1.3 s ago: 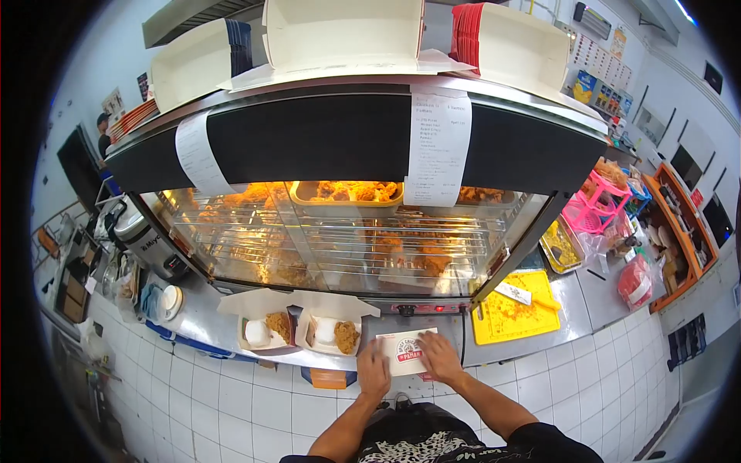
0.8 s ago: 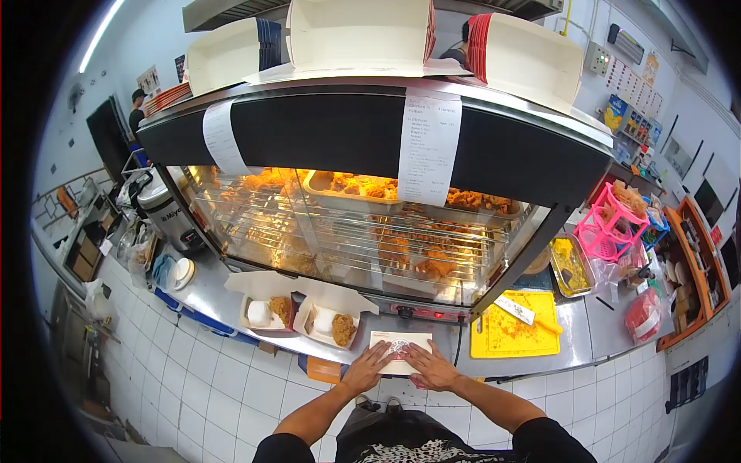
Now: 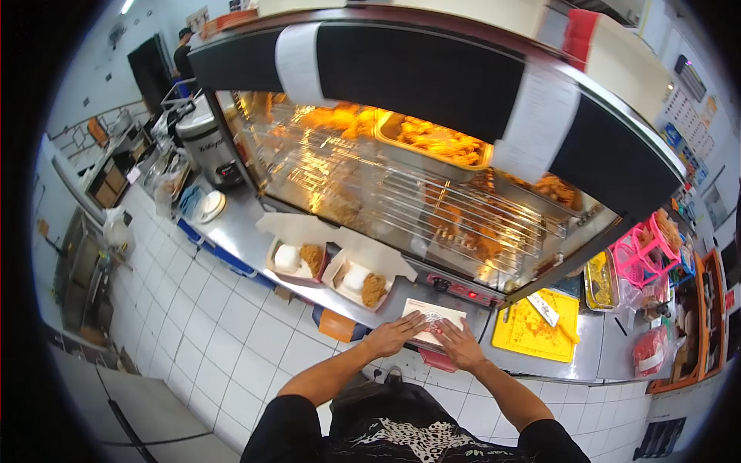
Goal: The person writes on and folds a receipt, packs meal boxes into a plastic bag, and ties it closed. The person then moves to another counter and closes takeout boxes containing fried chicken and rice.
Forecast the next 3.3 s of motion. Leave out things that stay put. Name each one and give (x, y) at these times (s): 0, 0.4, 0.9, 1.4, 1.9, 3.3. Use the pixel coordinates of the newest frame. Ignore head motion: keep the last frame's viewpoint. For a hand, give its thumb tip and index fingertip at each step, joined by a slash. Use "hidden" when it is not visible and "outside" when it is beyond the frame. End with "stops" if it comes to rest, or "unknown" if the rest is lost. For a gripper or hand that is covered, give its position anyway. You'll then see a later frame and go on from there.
takeout box with fried chicken and rice: (360, 281) (360, 281) (347, 276) (331, 253) (355, 276) (362, 277)
left hand: (402, 338)/(426, 323) (381, 321)/(387, 301) (294, 284)/(294, 269) (331, 228)/(335, 214) (345, 278)/(338, 252) (345, 253)/(349, 250)
right hand: (441, 351)/(431, 331) (437, 336)/(433, 315) (376, 281)/(377, 284) (370, 252)/(382, 243) (367, 288)/(395, 277) (381, 294)/(391, 284)

